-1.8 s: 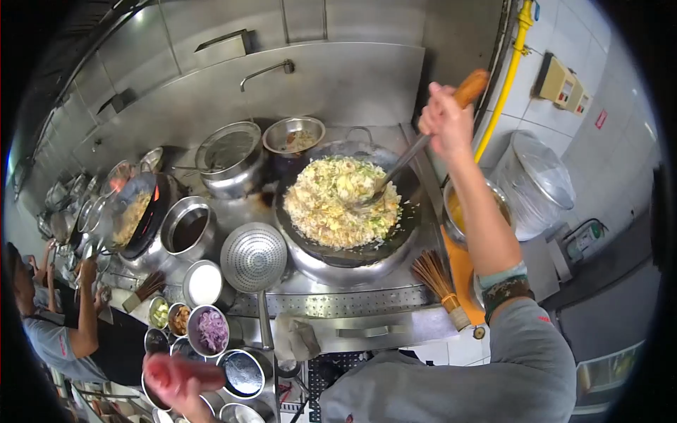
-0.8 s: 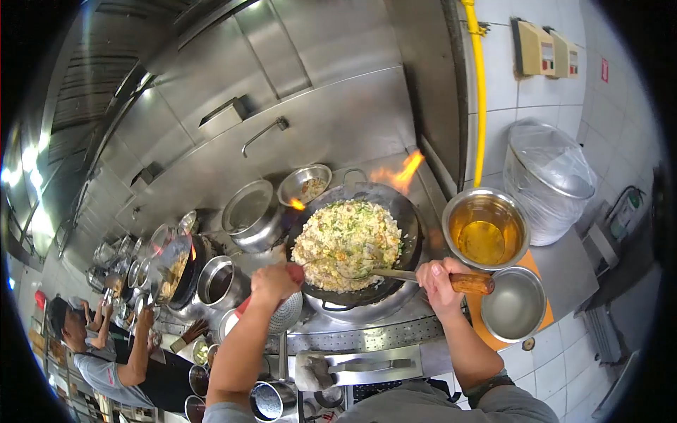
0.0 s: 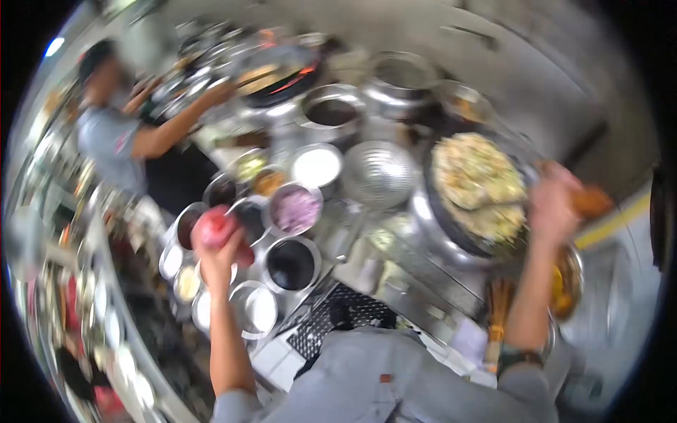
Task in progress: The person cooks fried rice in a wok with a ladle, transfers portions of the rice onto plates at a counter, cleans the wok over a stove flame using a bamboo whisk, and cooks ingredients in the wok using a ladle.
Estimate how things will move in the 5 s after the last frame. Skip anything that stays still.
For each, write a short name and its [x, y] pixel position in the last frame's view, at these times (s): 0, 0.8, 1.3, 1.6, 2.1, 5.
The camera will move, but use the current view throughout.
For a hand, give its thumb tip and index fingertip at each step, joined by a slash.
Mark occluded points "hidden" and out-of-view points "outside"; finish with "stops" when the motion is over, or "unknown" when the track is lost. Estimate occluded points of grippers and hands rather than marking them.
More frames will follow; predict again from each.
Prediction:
black wok: [482, 190] [481, 191] [476, 212] [482, 190] stops
metal ladle with wooden handle: [526, 202] [556, 178] [569, 205] [593, 193] [568, 191] hidden
red squeeze bottle: [223, 235] [246, 259] stops
left hand: [240, 233]/[216, 215] [471, 253]/[466, 243] [445, 287]/[441, 280] [469, 245]/[467, 238] [471, 248]/[470, 237] unknown
right hand: [562, 176]/[554, 174] [585, 138]/[583, 153] [610, 165]/[607, 184] [631, 139]/[631, 161] [598, 145]/[597, 158] unknown

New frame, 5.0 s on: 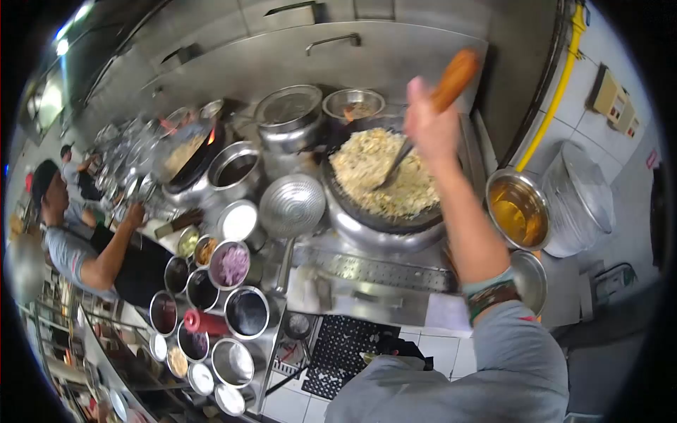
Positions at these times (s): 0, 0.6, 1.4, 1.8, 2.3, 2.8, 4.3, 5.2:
black wok: [387, 174] [388, 192] [388, 169] [389, 172] [385, 193] [391, 169] [387, 169] [387, 177]
metal ladle with wooden handle: hidden [455, 126] [431, 131] [441, 129] [445, 133] [430, 120] [408, 115] [441, 136]

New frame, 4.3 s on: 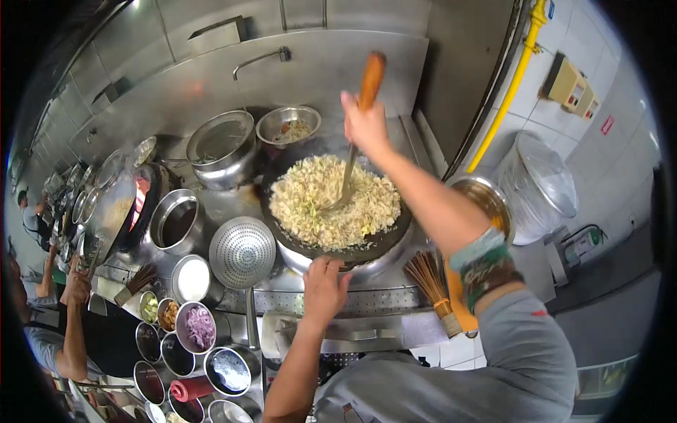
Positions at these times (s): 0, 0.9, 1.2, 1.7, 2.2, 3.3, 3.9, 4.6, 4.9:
black wok: [336, 201] [338, 213] [335, 203] [336, 200] [336, 200] [337, 205] [336, 199] [338, 217] [336, 203]
metal ladle with wooden handle: [353, 146] [395, 173] [410, 150] [374, 150] [320, 149] [413, 163] [411, 135] [397, 165] [407, 144]
left hand: [348, 276]/[340, 267] [347, 301]/[339, 298] [343, 284]/[343, 275] [326, 387]/[324, 390] [331, 377]/[324, 372] [356, 275]/[349, 273] [344, 289]/[334, 273] [351, 309]/[341, 308] [354, 275]/[346, 270]
right hand: [346, 96]/[353, 113] [411, 106]/[414, 127] [427, 79]/[428, 103] [374, 95]/[385, 113] [291, 102]/[304, 118] [426, 81]/[429, 102] [406, 73]/[417, 95] [413, 97]/[418, 120] [419, 67]/[422, 91]

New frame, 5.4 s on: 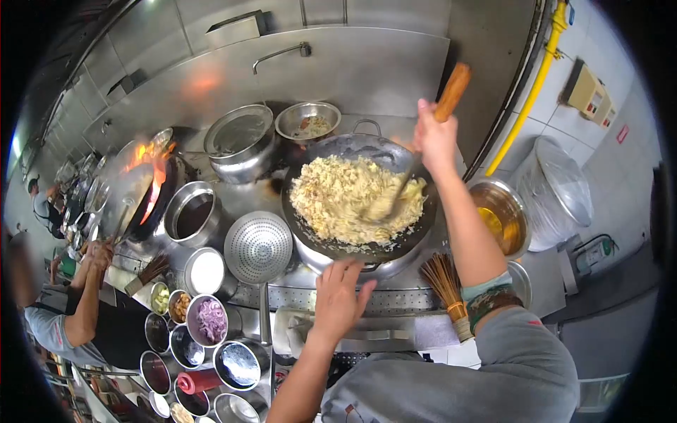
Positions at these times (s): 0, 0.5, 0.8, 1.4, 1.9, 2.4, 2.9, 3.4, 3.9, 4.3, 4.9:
black wok: [359, 199] [361, 211] [356, 208] [360, 198] [359, 210] [352, 202] [353, 200] [358, 207] [357, 223] [354, 200] [354, 200]
metal ladle with wooden handle: [417, 155] [416, 165] [419, 163] [433, 131] [418, 160] [430, 150] [364, 144] [412, 150] [421, 172] [440, 155] [407, 196]
left hand: [370, 285]/[361, 268] [371, 301]/[364, 300] [369, 282]/[361, 279] [367, 292]/[359, 275] [375, 289]/[367, 287] [369, 273]/[361, 270] [367, 271]/[361, 267] [367, 280]/[359, 279] [366, 311]/[358, 310] [327, 322]/[311, 302] [309, 336]/[287, 326]
right hand: [422, 94]/[428, 110] [428, 98]/[428, 120] [433, 89]/[438, 106] [420, 74]/[427, 95] [427, 95]/[431, 114] [449, 70]/[451, 93] [367, 69]/[372, 87] [416, 86]/[419, 105] [444, 103]/[445, 126] [444, 85]/[448, 111] [430, 168]/[431, 185]

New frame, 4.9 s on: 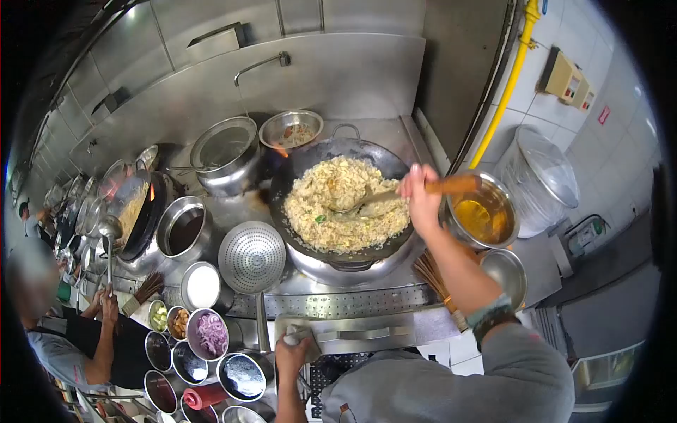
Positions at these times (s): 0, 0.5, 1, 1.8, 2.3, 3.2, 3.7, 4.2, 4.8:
black wok: [344, 201] [344, 205] [346, 202] [349, 211] [348, 204] [346, 207] [354, 230] [351, 220] [347, 205]
metal ladle with wooden handle: [394, 195] [396, 239] [412, 220] [435, 217] [416, 210] [417, 220] [449, 260] [434, 242] [392, 240]
gray cloth: [299, 339] [331, 289] [344, 271] [347, 281] [347, 274] [347, 273] [354, 310] [345, 299] [347, 270]
left hand: [309, 341]/[287, 333] [307, 272]/[332, 276] [345, 257]/[347, 255] [352, 272]/[355, 269] [351, 266]/[353, 262] [350, 262]/[353, 261] [358, 287]/[360, 281] [348, 291]/[353, 285] [350, 259]/[353, 255]
right hand: [414, 165]/[416, 181] [411, 254]/[406, 258] [458, 263]/[444, 233] [474, 274]/[463, 246] [453, 244]/[443, 220] [456, 261]/[442, 248] [503, 277]/[487, 254] [475, 297]/[465, 267] [413, 257]/[405, 249]

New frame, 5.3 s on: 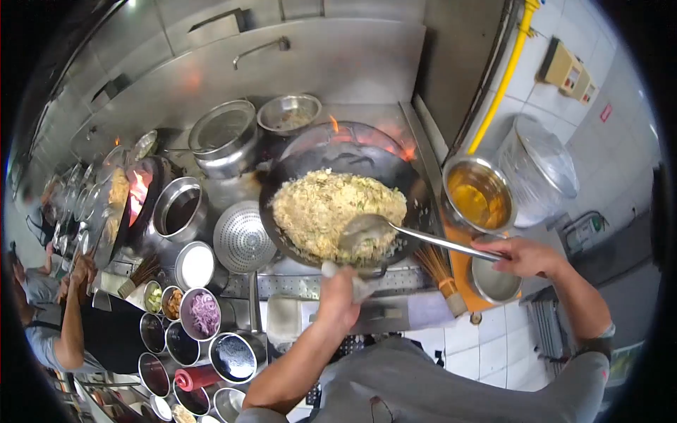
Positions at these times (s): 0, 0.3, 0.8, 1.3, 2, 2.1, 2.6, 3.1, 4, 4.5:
black wok: [343, 209] [343, 206] [342, 181] [342, 197] [340, 234] [340, 234] [337, 236] [335, 234] [320, 226] outside
metal ladle with wooden handle: [434, 240] [405, 224] [397, 225] [444, 228] [429, 207] [427, 223] [419, 298] [421, 278] [411, 176] [300, 332]
gray cloth: [348, 281] [343, 304] [340, 251] [343, 277] [343, 324] [347, 323] [335, 320] [330, 321] [361, 336] [417, 399]
left hand: [352, 258]/[355, 252] [348, 291]/[355, 284] [341, 236]/[345, 236] [347, 257]/[351, 252] [349, 322]/[344, 302] [351, 320]/[348, 300] [337, 315]/[345, 308] [334, 317]/[340, 306] [363, 321]/[358, 313] [412, 394]/[387, 400]
right hand: [490, 263]/[469, 239] [446, 267]/[435, 237] [413, 238]/[407, 229] [501, 256]/[482, 232] [461, 257]/[458, 238] [443, 262]/[445, 248] [444, 318]/[428, 319] [438, 312]/[428, 307] [468, 183]/[450, 185] [343, 271]/[336, 293]

